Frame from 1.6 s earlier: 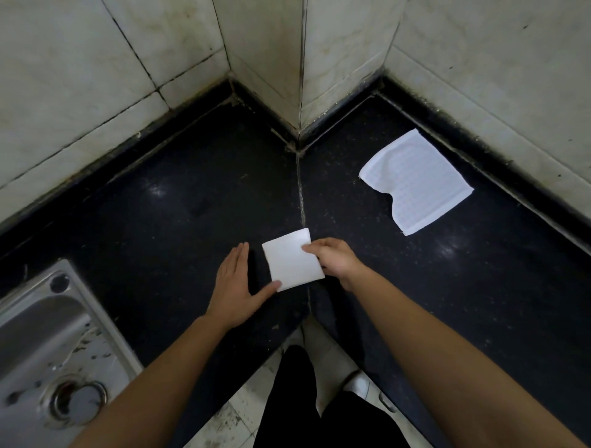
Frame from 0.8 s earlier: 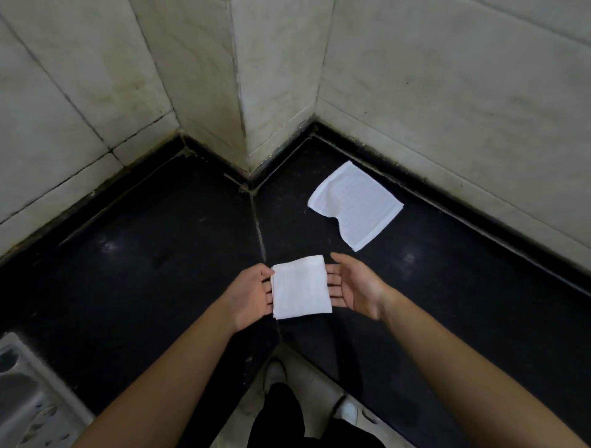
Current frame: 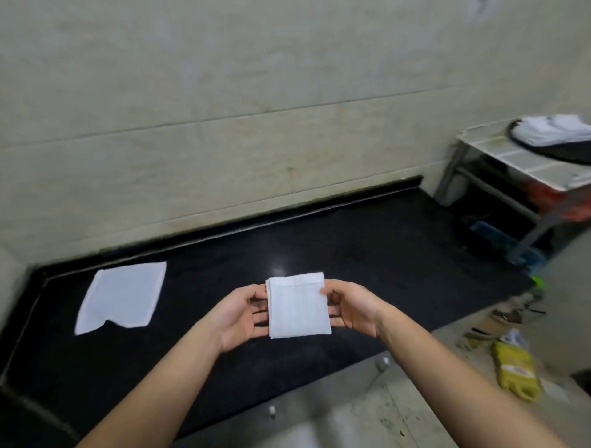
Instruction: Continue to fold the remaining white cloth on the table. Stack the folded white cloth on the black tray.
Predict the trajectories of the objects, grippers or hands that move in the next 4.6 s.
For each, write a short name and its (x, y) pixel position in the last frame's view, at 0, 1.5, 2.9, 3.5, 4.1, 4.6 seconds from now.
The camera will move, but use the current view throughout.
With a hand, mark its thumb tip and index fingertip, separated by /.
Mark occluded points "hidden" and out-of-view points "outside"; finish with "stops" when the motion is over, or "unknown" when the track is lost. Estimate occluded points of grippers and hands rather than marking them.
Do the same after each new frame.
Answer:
white cloth: (298, 306) outside outside outside outside hidden
left hand: (267, 300)/(280, 293) outside (569, 123)/(567, 124) (571, 121)/(565, 114) (529, 106)/(508, 99) (456, 184)/(416, 179)
right hand: (322, 295)/(308, 294) outside outside/(587, 114) outside/(584, 112) (552, 98)/(542, 92) (464, 152)/(439, 135)

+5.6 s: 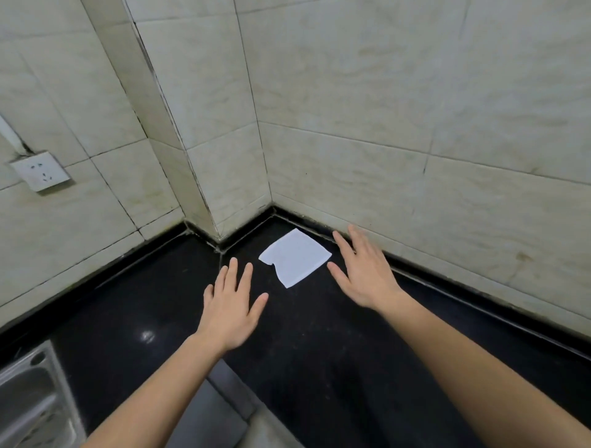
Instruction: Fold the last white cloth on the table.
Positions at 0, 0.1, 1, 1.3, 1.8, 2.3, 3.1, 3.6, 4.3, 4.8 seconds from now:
white cloth: (295, 257) (295, 257) (291, 249) (282, 245) (274, 232) (263, 264) (261, 314) (264, 310) stops
left hand: (264, 291)/(246, 260) (262, 277)/(247, 246) (278, 275)/(277, 276) (258, 258)/(260, 256) (242, 209)/(243, 210) (229, 282)/(231, 278) (227, 312)/(227, 307) (233, 295)/(233, 293) (247, 308)/(250, 295) (255, 306)/(255, 289)
right hand: (332, 261)/(339, 229) (326, 250)/(332, 223) (313, 271)/(317, 258) (308, 254)/(310, 254) (304, 205)/(304, 208) (295, 273)/(296, 274) (293, 307)/(294, 303) (295, 290)/(294, 289) (264, 302)/(273, 290) (274, 304)/(283, 288)

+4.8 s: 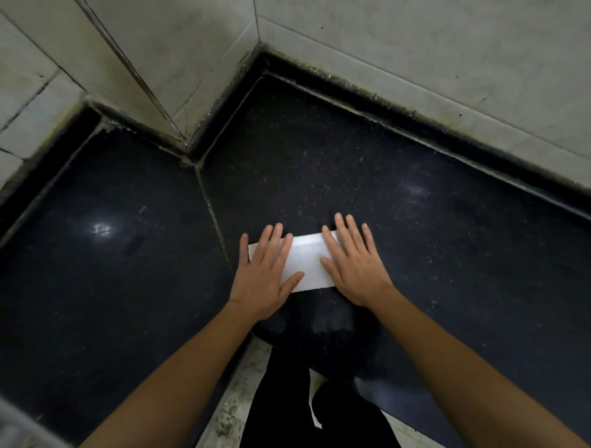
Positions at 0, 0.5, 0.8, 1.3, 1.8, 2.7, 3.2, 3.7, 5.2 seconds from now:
white cloth: (306, 262) (311, 261) (313, 261) (313, 262) (281, 267) (277, 267) (275, 268) (274, 267) (332, 251)
left hand: (299, 270)/(285, 236) (303, 273)/(295, 239) (315, 285)/(303, 237) (314, 290)/(303, 238) (229, 259)/(237, 257) (267, 270)/(264, 244) (265, 277)/(255, 246) (257, 276)/(243, 247) (292, 240)/(315, 233)
right hand: (325, 257)/(329, 227) (325, 263)/(335, 230) (352, 258)/(366, 257) (349, 262)/(349, 259) (298, 257)/(301, 245) (284, 266)/(288, 237) (284, 271)/(293, 236) (299, 254)/(312, 239) (352, 236)/(342, 233)

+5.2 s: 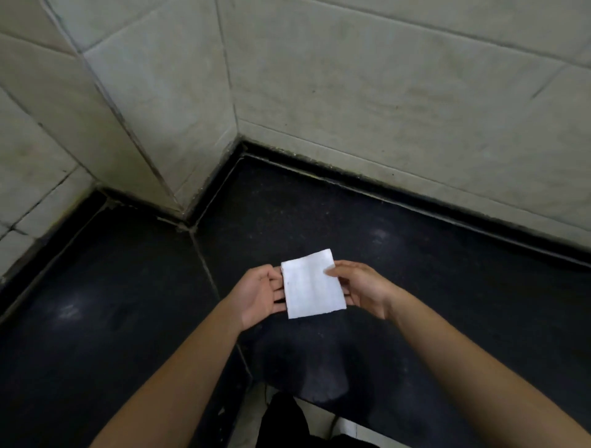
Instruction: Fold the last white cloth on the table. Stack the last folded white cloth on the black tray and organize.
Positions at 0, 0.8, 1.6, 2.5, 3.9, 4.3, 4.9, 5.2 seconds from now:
white cloth: (313, 285) outside outside outside outside outside outside outside
left hand: (280, 279)/(297, 272) outside outside outside outside outside outside outside
right hand: (327, 270)/(319, 269) outside outside outside outside outside outside outside

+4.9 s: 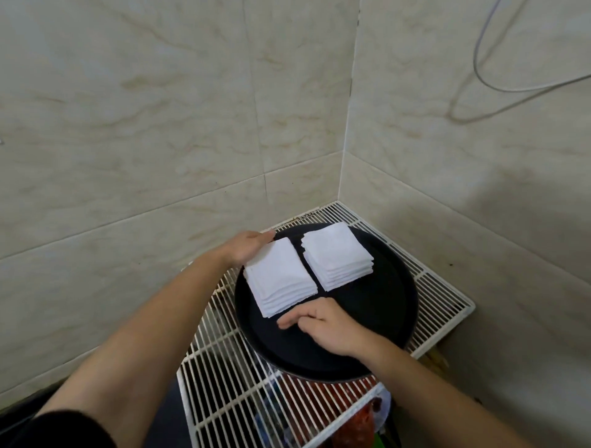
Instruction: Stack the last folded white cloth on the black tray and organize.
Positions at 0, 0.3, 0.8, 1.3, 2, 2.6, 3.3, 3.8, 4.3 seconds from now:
left hand: (276, 231)/(275, 248) (277, 234)/(277, 256) (275, 234)/(281, 252) (261, 245)/(276, 265) (274, 234)/(292, 255) (312, 204)/(318, 225) (332, 203)/(332, 229) (220, 247)/(207, 242) (267, 274)/(262, 259)
right hand: (302, 320)/(281, 320) (299, 302)/(279, 304) (307, 301)/(294, 296) (308, 309)/(333, 288) (271, 281)/(321, 283) (391, 261)/(402, 267) (353, 243)/(381, 255) (373, 229)/(359, 233) (354, 235)/(349, 229)

